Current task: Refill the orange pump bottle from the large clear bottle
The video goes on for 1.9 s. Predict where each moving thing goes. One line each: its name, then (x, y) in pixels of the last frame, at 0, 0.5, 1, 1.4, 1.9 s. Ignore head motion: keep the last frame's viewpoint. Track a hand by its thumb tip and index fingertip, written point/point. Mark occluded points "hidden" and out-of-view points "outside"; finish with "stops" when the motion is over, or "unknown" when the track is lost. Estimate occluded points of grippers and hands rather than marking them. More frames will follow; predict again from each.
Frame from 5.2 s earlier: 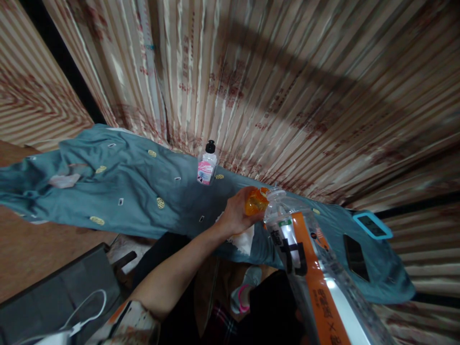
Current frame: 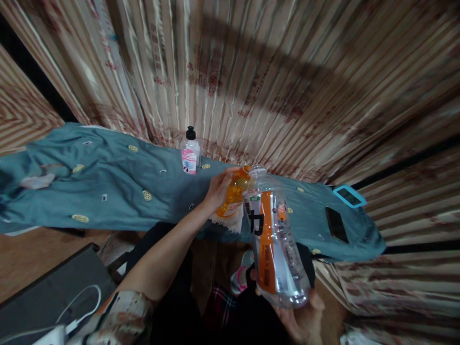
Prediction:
large clear bottle with orange label: (275, 240) (279, 239) (241, 223) (205, 209) (185, 189)
left hand: (235, 171)/(241, 173) (241, 181)/(241, 170) (207, 175)/(207, 162) (197, 212)/(198, 196) (196, 196)/(177, 182)

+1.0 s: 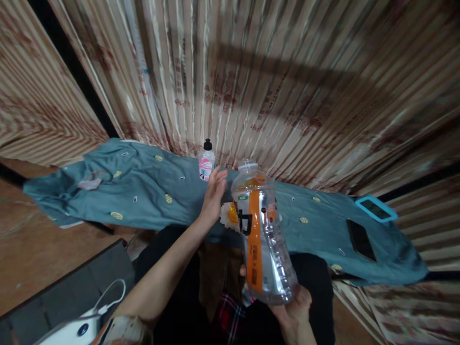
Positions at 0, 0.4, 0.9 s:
large clear bottle with orange label: (253, 226) (220, 210) (202, 192)
left hand: (222, 180)/(222, 169) (213, 211)/(214, 199) (212, 199)/(196, 186)

